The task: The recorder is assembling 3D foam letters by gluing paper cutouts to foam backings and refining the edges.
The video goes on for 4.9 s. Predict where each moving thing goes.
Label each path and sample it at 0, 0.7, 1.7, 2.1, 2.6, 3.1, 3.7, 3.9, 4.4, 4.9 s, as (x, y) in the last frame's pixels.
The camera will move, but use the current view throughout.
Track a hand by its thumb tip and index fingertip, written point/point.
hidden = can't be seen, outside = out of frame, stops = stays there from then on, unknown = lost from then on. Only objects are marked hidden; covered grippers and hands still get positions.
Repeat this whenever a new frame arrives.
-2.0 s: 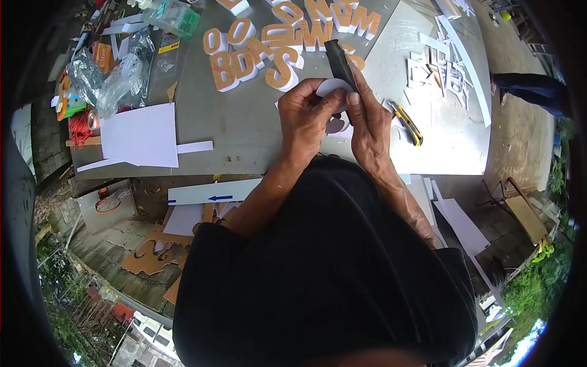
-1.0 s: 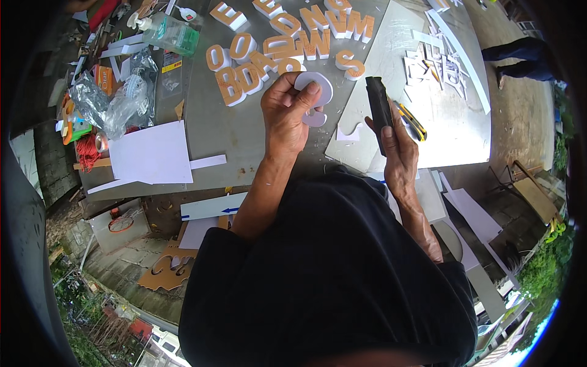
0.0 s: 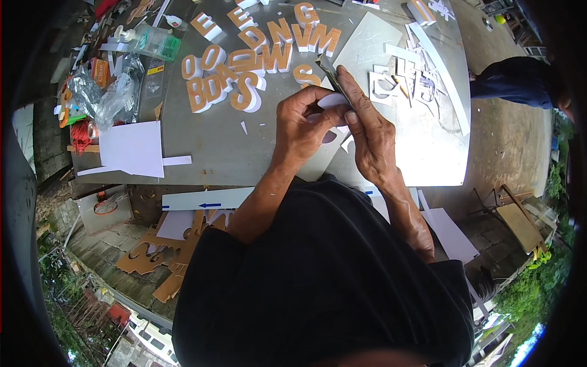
flat white letter S cutout: (332, 110) (308, 93) (318, 108) (299, 96) (289, 94) (298, 115) (307, 124) (304, 113) (324, 83) (317, 93)
black sanding block: (336, 84) (348, 97) (329, 78) (315, 104) (336, 88) (297, 89) (311, 86) (327, 80) (341, 113) (329, 124)
left hand: (344, 112)/(341, 103) (308, 79)/(309, 80) (322, 98)/(322, 95) (300, 82)/(302, 79) (285, 79)/(294, 68) (296, 93)/(303, 97) (302, 103)/(319, 99) (301, 95)/(322, 87) (290, 88)/(317, 97) (314, 99)/(315, 98)
right hand: (350, 118)/(346, 83) (352, 113)/(356, 83) (335, 104)/(339, 80) (321, 114)/(321, 85) (341, 108)/(340, 79) (323, 111)/(298, 95) (330, 109)/(314, 90) (331, 103)/(329, 77) (335, 97)/(334, 84) (326, 112)/(326, 104)

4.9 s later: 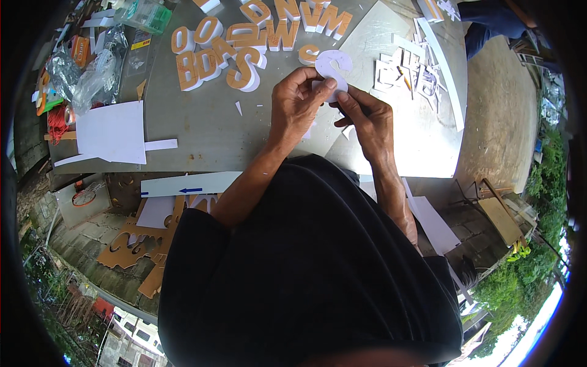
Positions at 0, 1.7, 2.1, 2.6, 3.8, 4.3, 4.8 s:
flat white letter S cutout: (333, 74) (306, 63) (329, 70) (331, 66) (320, 88) (346, 77) (346, 77)
black sanding block: (343, 108) (349, 93) (343, 77) (342, 87) (392, 97) stops
left hand: (332, 81)/(330, 79) (308, 67)/(307, 67) (329, 75)/(329, 73) (339, 75)/(333, 73) (314, 86)/(317, 89) (317, 69)/(295, 45) (328, 78)/(313, 44)
right hand: (341, 96)/(338, 87) (349, 116)/(351, 92) (345, 97)/(354, 69) (343, 109)/(355, 79) (346, 104)/(344, 97) (363, 89)/(364, 88) (339, 84)/(350, 70)

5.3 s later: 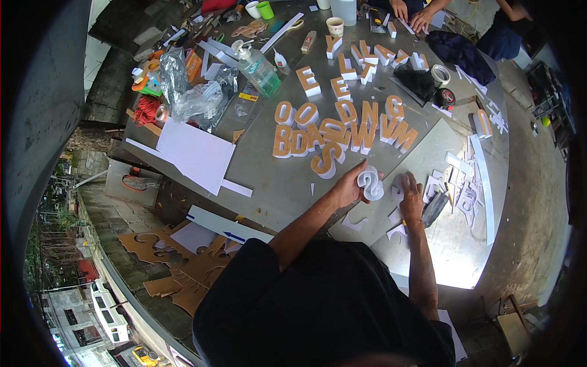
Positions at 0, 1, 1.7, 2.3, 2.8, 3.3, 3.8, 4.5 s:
flat white letter S cutout: (398, 189) (393, 189) (397, 183) (364, 194) (366, 197) stops
3D letter S with brown face and white sides: (371, 183) (358, 198) (355, 195) (360, 203) (365, 205) stops
left hand: (360, 161)/(377, 173) (349, 167)/(368, 186) (344, 169)/(365, 179) (353, 172)/(372, 181) (354, 172)/(375, 181) (354, 175)/(375, 183) (354, 175)/(377, 185) (354, 177)/(374, 188)
right hand: (408, 192)/(404, 175) (407, 192)/(399, 177) (403, 189)/(402, 185) (370, 205)/(378, 194) (364, 215)/(378, 194) (365, 217)/(375, 199) stops

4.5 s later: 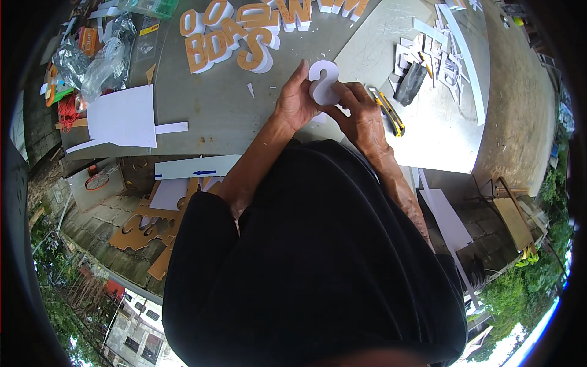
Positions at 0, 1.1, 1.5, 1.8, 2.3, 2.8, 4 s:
3D letter S with brown face and white sides: (321, 87) (348, 95) (361, 96) (386, 81) (381, 89) (379, 91) (373, 89)
left hand: (299, 60)/(330, 68) (344, 109)/(366, 67) (348, 114)/(383, 72) (353, 79)/(340, 43) (381, 113)/(356, 51) (370, 108)/(353, 55) (369, 99)/(352, 56)
right hand: (327, 109)/(334, 86) (373, 87)/(356, 96) (375, 94)/(361, 96) (415, 104)/(392, 84) (402, 117)/(394, 81) (392, 122)/(396, 83) (382, 128)/(392, 82)

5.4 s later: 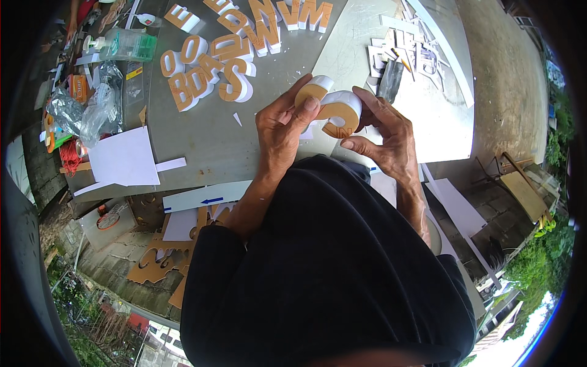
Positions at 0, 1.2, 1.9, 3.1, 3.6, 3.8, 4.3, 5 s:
3D letter S with brown face and white sides: (328, 106) (327, 103) (327, 106) (367, 109) (349, 96) (342, 97) (339, 99) (330, 117)
left hand: (313, 100)/(308, 77) (307, 98)/(310, 79) (313, 102)/(310, 81) (355, 141)/(326, 74) (321, 101)/(322, 73) (325, 117)/(322, 79) (321, 116)/(318, 82) (324, 126)/(320, 107)
right hand: (342, 149)/(354, 93) (338, 140)/(352, 90) (338, 141)/(352, 90) (382, 144)/(377, 96) (373, 125)/(356, 109) (368, 122)/(352, 109) (364, 122)/(349, 108) (355, 133)/(344, 98)

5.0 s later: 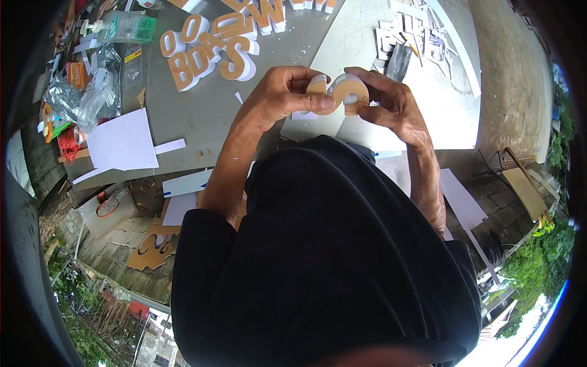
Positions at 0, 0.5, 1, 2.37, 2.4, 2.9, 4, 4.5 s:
3D letter S with brown face and white sides: (338, 95) (337, 96) (337, 113) (329, 100) (329, 99) (333, 102) (289, 77) (272, 63)
left hand: (331, 103)/(326, 84) (338, 124)/(322, 80) (330, 130)/(329, 88) (319, 127)/(317, 85) (319, 126)/(317, 85) (334, 101)/(333, 84) (266, 72)/(287, 59) (243, 62)/(261, 43)
right hand: (363, 112)/(351, 76) (355, 127)/(356, 79) (374, 119)/(358, 97) (332, 128)/(344, 84) (333, 125)/(345, 83) (344, 90)/(345, 85) (353, 74)/(344, 71) (389, 68)/(399, 61)

